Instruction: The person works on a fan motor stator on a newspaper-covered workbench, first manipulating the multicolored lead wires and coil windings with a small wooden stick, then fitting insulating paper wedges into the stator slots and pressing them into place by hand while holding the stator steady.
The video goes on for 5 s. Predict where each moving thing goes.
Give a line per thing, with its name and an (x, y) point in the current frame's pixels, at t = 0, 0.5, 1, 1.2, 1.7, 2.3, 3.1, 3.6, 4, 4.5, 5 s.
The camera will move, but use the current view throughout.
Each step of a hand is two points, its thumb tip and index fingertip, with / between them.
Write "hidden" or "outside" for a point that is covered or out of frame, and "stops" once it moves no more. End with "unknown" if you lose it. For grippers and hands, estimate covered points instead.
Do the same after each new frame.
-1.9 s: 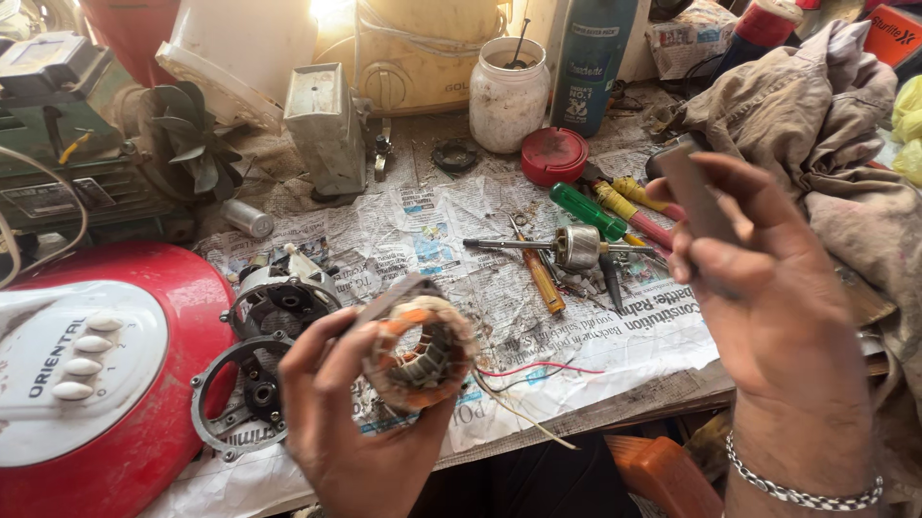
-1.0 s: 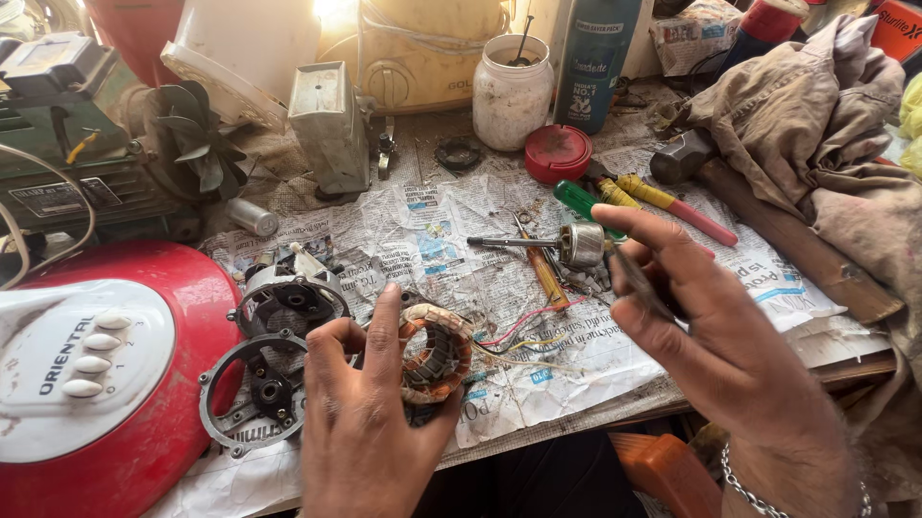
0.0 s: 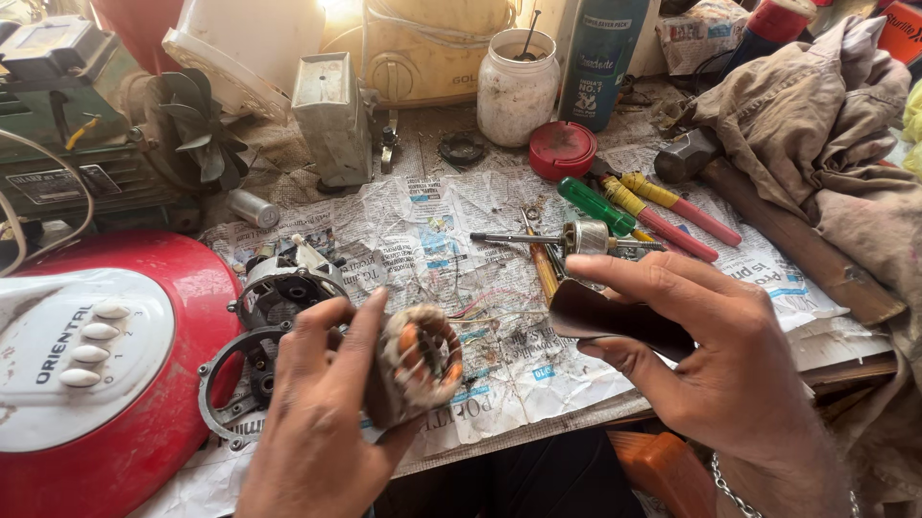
fan motor stator with colored lead wires: (412, 363) (450, 349) (465, 363) (464, 352) (460, 354) (454, 353) (453, 354) (455, 353) stops
dark brown sandpaper piece: (617, 319) (591, 339) (569, 365) (584, 368) (551, 382) (508, 390) (512, 395) (544, 397) (518, 382) (540, 395) (526, 375)
left hand: (429, 424)/(381, 294) (461, 359)/(420, 315) (493, 414)/(467, 321) (499, 407)/(478, 330) (472, 403)/(452, 322) (474, 399)/(442, 321) (479, 398)/(439, 320) (480, 403)/(441, 320) (482, 400)/(442, 319) (483, 398)/(444, 314) (482, 394)/(434, 309)
right hand: (590, 346)/(579, 269) (570, 366)/(553, 308) (575, 398)/(539, 343) (597, 408)/(558, 348) (573, 430)/(529, 373) (540, 463)/(495, 389) (503, 446)/(501, 397) (525, 437)/(526, 385) (514, 422)/(514, 386) (536, 433)/(548, 377) (529, 418)/(499, 364)

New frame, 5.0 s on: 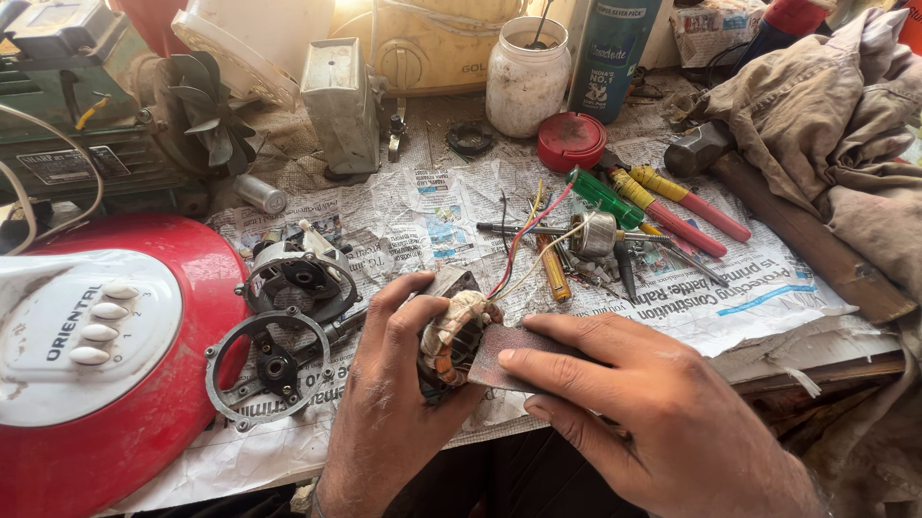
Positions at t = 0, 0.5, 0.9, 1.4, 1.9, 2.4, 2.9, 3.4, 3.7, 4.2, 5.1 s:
fan motor stator with colored lead wires: (458, 335) (458, 335) (461, 337) (457, 337) (460, 330) (459, 330) (440, 345) (437, 342) (438, 343) (443, 346) (446, 348)
dark brown sandpaper piece: (530, 366) (492, 360) (492, 351) (483, 343) (477, 336) (473, 363) (469, 390) (504, 420) (531, 412) (523, 411) (510, 412)
left hand: (485, 383)/(439, 298) (485, 375)/(437, 296) (483, 383)/(440, 302) (479, 382)/(439, 303) (479, 379)/(442, 301) (473, 382)/(437, 308) (469, 372)/(409, 323) (461, 357)/(403, 332) (480, 357)/(415, 333) (479, 363)/(424, 334) (473, 368)/(421, 339)
right hand: (533, 408)/(504, 353) (526, 402)/(478, 355) (517, 399)/(478, 354) (499, 388)/(474, 351) (478, 374)/(465, 345) (482, 400)/(463, 355) (478, 434)/(451, 401) (577, 447)/(547, 393) (591, 420)/(559, 363) (544, 437)/(541, 387) (535, 438)/(524, 393)

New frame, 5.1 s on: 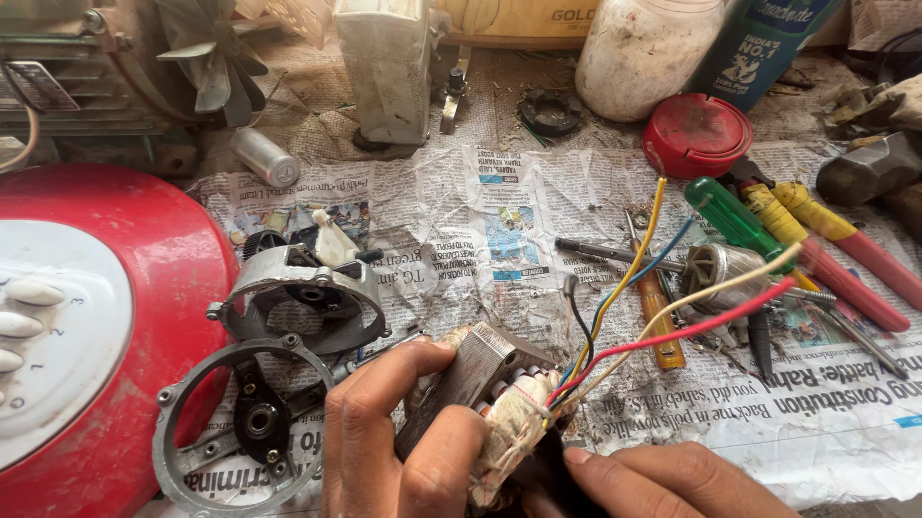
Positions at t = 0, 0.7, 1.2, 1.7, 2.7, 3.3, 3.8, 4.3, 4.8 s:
fan motor stator with colored lead wires: (497, 409) (493, 401) (494, 396) (511, 386) (517, 365) (509, 359) (504, 361) (524, 365) (519, 359)
dark brown sandpaper piece: (555, 478) (549, 462) (540, 457) (566, 463) (542, 414) (557, 374) (573, 426) (572, 468) (544, 465)
left hand: (525, 434)/(467, 401) (528, 423)/(461, 382) (526, 421)/(455, 376) (537, 445)/(491, 368) (533, 433)/(556, 341) (534, 427)/(552, 334) (529, 436)/(538, 318) (516, 453)/(562, 352) (496, 445)/(552, 347)
right hand: (584, 516)/(578, 460) outside/(582, 457) (534, 479)/(561, 447) (551, 463)/(569, 426) (591, 491)/(565, 415) (631, 468)/(585, 409) (625, 465)/(587, 413) (632, 503)/(557, 428) (585, 479)/(532, 396)

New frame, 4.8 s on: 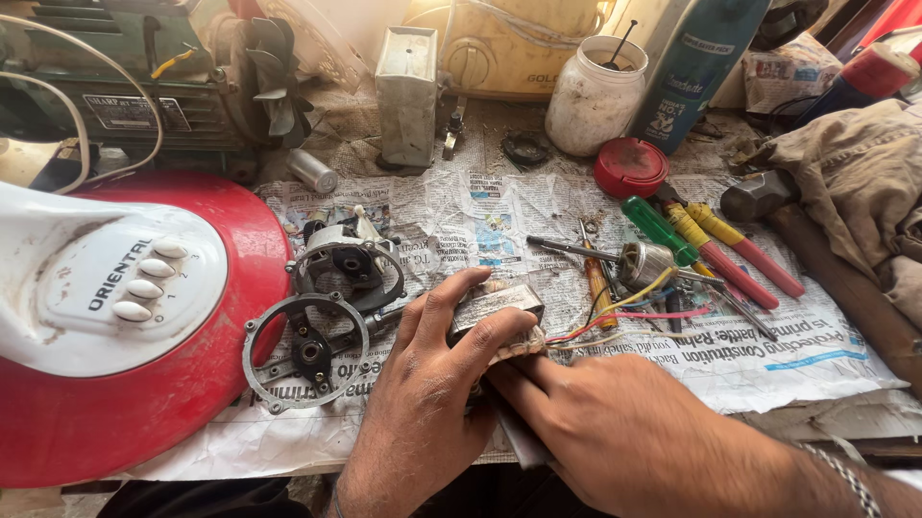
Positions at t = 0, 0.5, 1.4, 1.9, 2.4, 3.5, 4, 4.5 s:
dark brown sandpaper piece: (519, 429) (514, 427) (542, 401) (534, 377) (538, 358) (532, 376) (548, 382) (566, 361)
left hand: (479, 404)/(523, 317) (480, 403)/(523, 321) (501, 391)/(531, 306) (503, 377)/(533, 304) (514, 382)/(534, 304) (508, 393)/(530, 305) (519, 394)/(529, 305) (514, 387)/(530, 299)
right hand: (551, 439)/(509, 373) (551, 430)/(507, 379) (519, 455)/(533, 362) (520, 419)/(530, 374) (524, 398)/(531, 380) (515, 394)/(520, 379) (520, 381)/(525, 365) (523, 364)/(525, 353)

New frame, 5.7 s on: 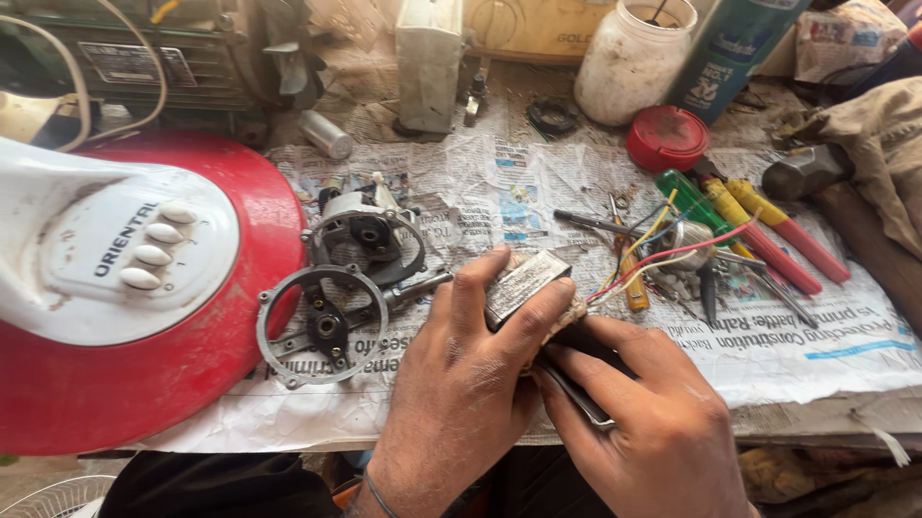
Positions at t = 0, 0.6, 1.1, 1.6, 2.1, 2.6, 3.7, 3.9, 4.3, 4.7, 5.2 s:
fan motor stator with colored lead wires: (530, 302) (524, 303) (524, 305) (525, 305) (525, 303) (524, 304) (519, 306) (511, 311) (501, 321) (506, 320) (495, 318)
dark brown sandpaper piece: (579, 380) (564, 386) (571, 388) (570, 389) (565, 389) (568, 385) (548, 381) (533, 385) (527, 400) (526, 396) (514, 385)
left hand: (531, 376)/(568, 285) (528, 375)/(562, 285) (528, 369)/(560, 283) (529, 373)/(561, 287) (524, 375)/(562, 289) (531, 373)/(558, 290) (517, 377)/(549, 292) (499, 389)/(539, 299) (502, 391)/(534, 309) (501, 391)/(536, 308) (492, 393)/(527, 307)
right hand: (549, 384)/(558, 345) (539, 378)/(547, 350) (548, 383)/(553, 352) (548, 386)/(553, 356) (543, 389)/(550, 358) (541, 385)/(547, 357) (536, 393)/(541, 362) (528, 397)/(535, 365) (518, 405)/(525, 376) (522, 410)/(529, 375) (515, 408)/(514, 370)

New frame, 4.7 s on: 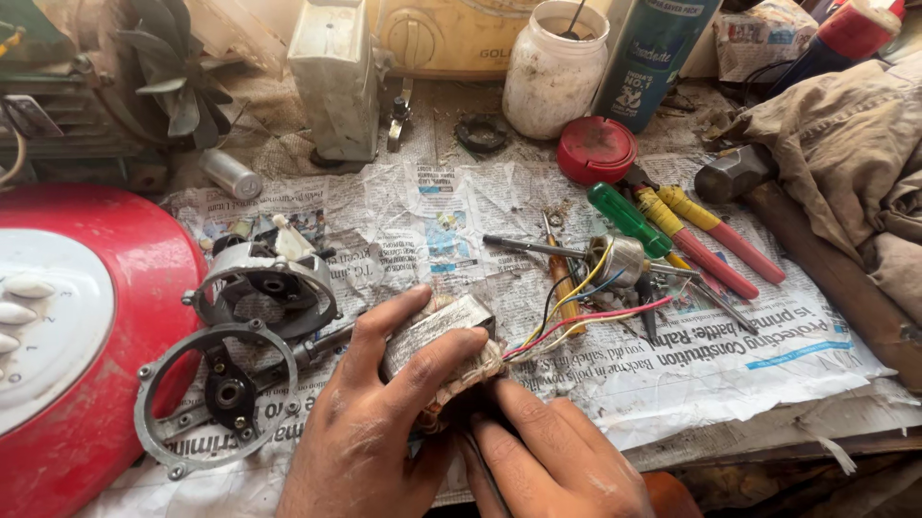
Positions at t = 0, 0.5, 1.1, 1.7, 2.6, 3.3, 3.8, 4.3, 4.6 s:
dark brown sandpaper piece: (475, 432) (462, 422) (481, 430) (488, 423) (491, 419) (501, 421) (498, 415) stops
left hand: (450, 428)/(474, 340) (442, 431)/(466, 339) (444, 426)/(481, 342) (447, 428)/(487, 344) (450, 431)/(493, 337) (452, 426)/(491, 321) stops
right hand: (473, 447)/(476, 410) (465, 446)/(459, 407) (472, 437)/(472, 403) (475, 433)/(476, 403) (482, 431)/(478, 401) (490, 429)/(483, 402) (484, 426)/(477, 396) stops

